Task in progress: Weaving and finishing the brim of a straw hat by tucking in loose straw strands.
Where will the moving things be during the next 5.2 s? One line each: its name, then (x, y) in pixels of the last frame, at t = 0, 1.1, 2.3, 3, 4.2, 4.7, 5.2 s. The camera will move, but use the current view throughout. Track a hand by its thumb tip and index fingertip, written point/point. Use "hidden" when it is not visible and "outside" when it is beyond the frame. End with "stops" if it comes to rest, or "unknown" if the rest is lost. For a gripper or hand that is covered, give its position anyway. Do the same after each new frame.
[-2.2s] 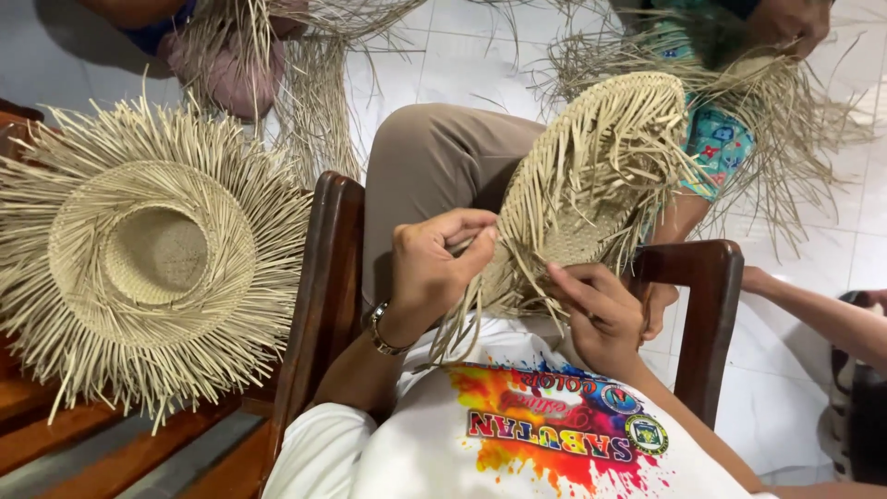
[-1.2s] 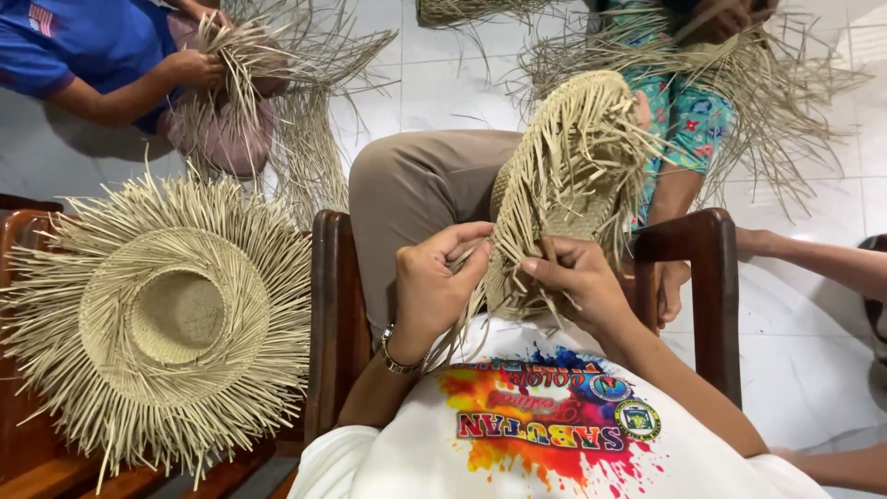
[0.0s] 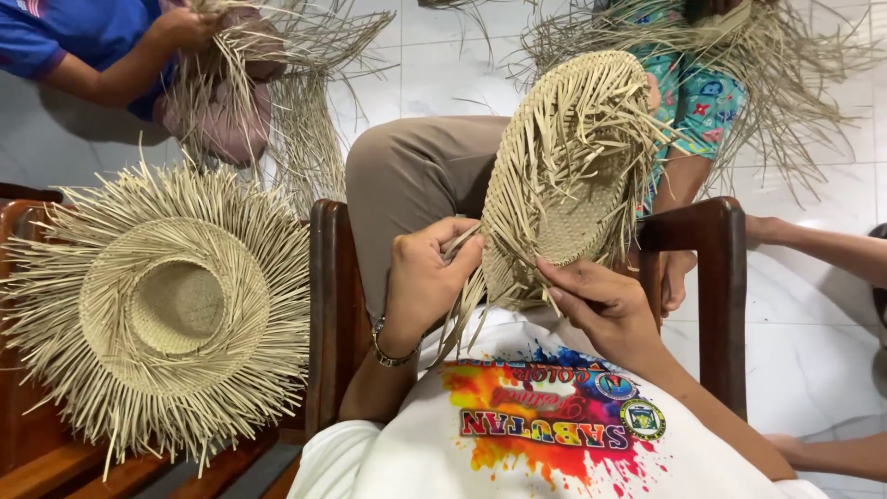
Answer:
thin metal weaving needle: hidden hidden hidden hidden (511, 239) (473, 223) (479, 223)
left hand: (477, 243)/(487, 235) (484, 237)/(496, 235) (477, 231)/(484, 225) (483, 231)/(492, 226) (475, 227)/(482, 221) (465, 220)/(462, 223) (470, 216)/(469, 222)
right hand: (550, 292)/(541, 264) (546, 285)/(545, 265) (526, 275)/(527, 252) (540, 280)/(530, 260) (520, 266)/(521, 240) (518, 269)/(518, 248) (520, 270)/(518, 248)

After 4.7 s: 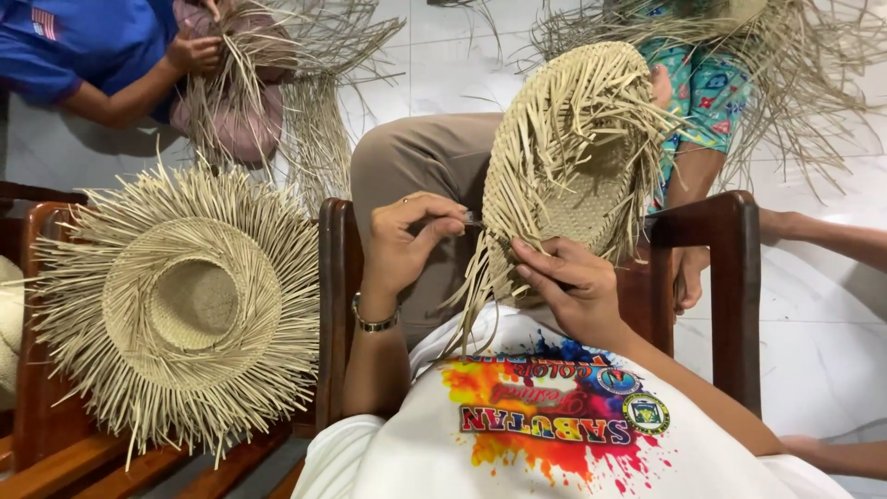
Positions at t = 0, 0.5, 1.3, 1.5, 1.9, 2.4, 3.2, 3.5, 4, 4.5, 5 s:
thin metal weaving needle: (473, 222) (479, 222) (479, 222) (479, 222) (482, 216) hidden hidden (536, 276) hidden hidden hidden
left hand: (464, 219)/(462, 222) (470, 214)/(469, 220) (469, 210)/(469, 219) (469, 212)/(469, 221) (478, 213)/(473, 208) (481, 237)/(478, 230) (477, 232)/(478, 227) (462, 222)/(465, 214) (460, 223)/(462, 214) (478, 231)/(477, 221) (479, 232)/(488, 228)
right hand: (519, 267)/(519, 246) (522, 268)/(519, 246) (519, 269)/(519, 247) (520, 269)/(519, 247) (519, 267)/(516, 245) (515, 268)/(511, 246) (550, 279)/(526, 259) (570, 296)/(544, 270) (560, 303)/(544, 273) (558, 293)/(556, 254) (561, 277)/(534, 256)

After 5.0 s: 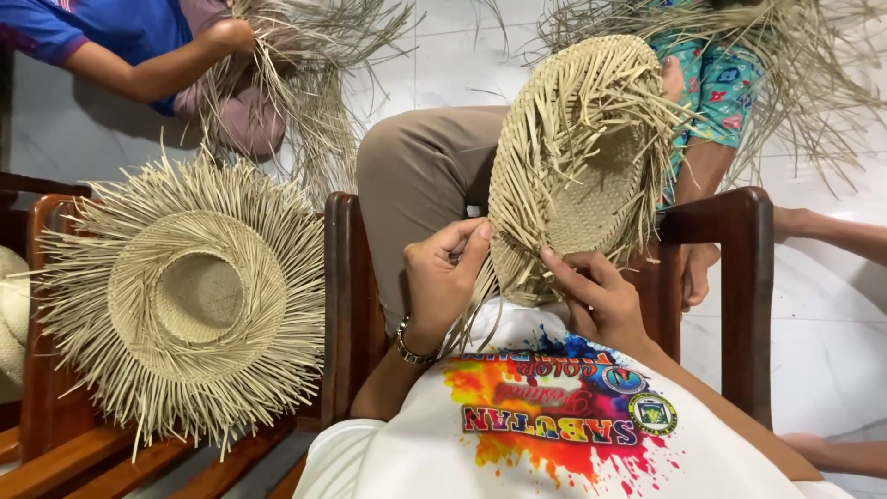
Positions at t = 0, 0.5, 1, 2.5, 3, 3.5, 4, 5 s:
thin metal weaving needle: hidden (522, 243) hidden hidden (539, 256) (537, 255) stops
right hand: (566, 276)/(540, 255) (565, 271)/(538, 251) (538, 279)/(534, 253) (603, 285)/(579, 271) (578, 279)/(552, 271) stops

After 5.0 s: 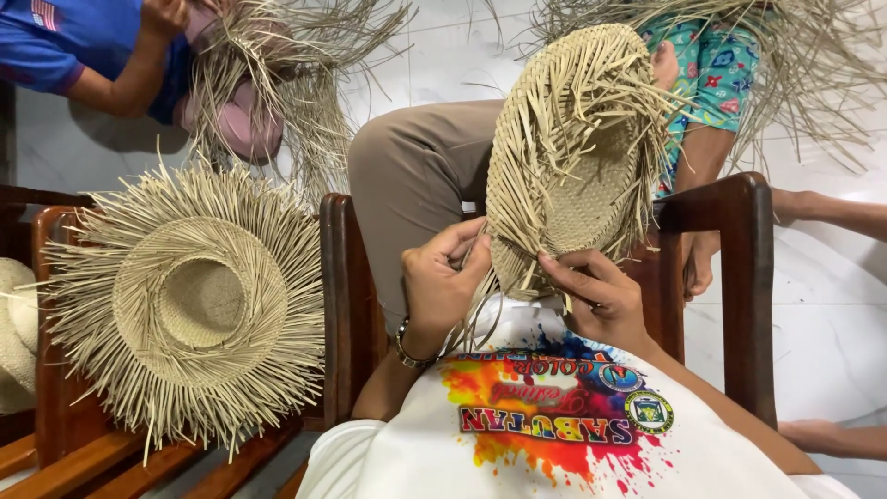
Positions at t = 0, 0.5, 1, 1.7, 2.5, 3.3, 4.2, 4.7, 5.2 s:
thin metal weaving needle: (524, 249) (518, 246) (509, 245) (503, 241) (506, 237) hidden hidden hidden hidden
left hand: (486, 241)/(488, 220) (484, 236)/(485, 216) (478, 238)/(481, 221) (473, 231)/(479, 221) (477, 218)/(496, 223) (462, 241)/(497, 223) (392, 249)/(393, 243) (469, 216)/(492, 227) (486, 226)/(494, 227)
right hand: (568, 273)/(538, 263) (549, 280)/(541, 259) (537, 281)/(532, 251) (540, 268)/(525, 255) (533, 268)/(530, 241) stops

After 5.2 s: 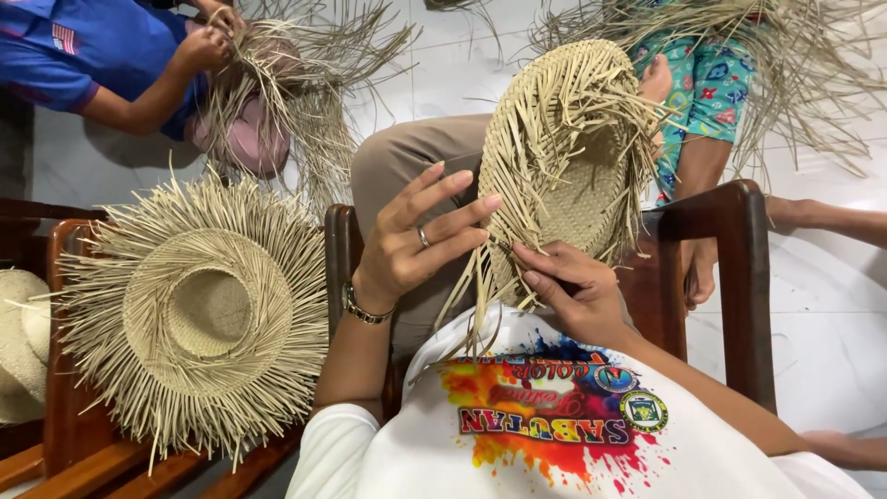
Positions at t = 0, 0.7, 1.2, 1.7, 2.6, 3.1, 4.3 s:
left hand: (481, 232)/(490, 233) (468, 240)/(458, 237) (454, 242)/(450, 237) (452, 231)/(456, 234) (438, 260)/(444, 258) (424, 286)/(448, 263) (468, 232)/(483, 234)
right hand: (529, 276)/(523, 247) (515, 273)/(501, 254) (508, 274)/(495, 252) (513, 275)/(500, 251) (512, 277)/(503, 251) (526, 274)/(514, 248) (526, 275)/(514, 248)

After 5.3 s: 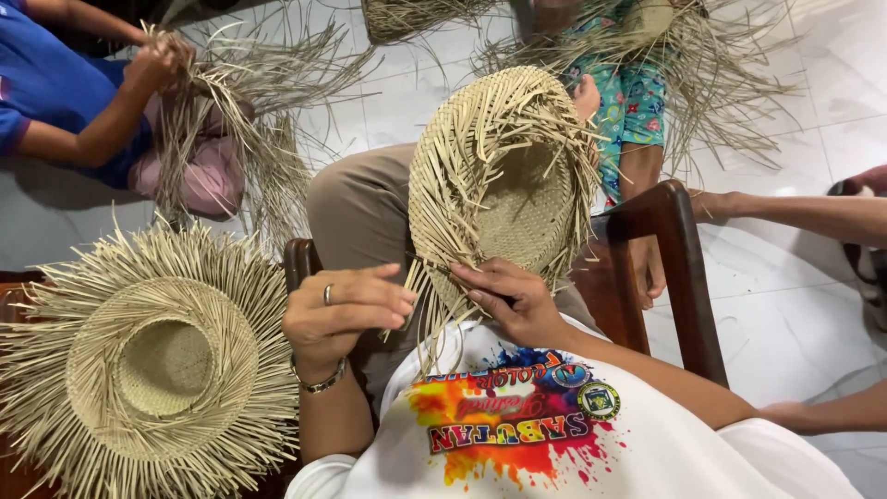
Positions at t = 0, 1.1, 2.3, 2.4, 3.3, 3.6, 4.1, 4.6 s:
left hand: (389, 305)/(399, 326) (407, 244)/(404, 240) (402, 238)/(397, 225) (404, 241)/(395, 231) (402, 237)/(387, 230) (400, 238)/(383, 226) stops

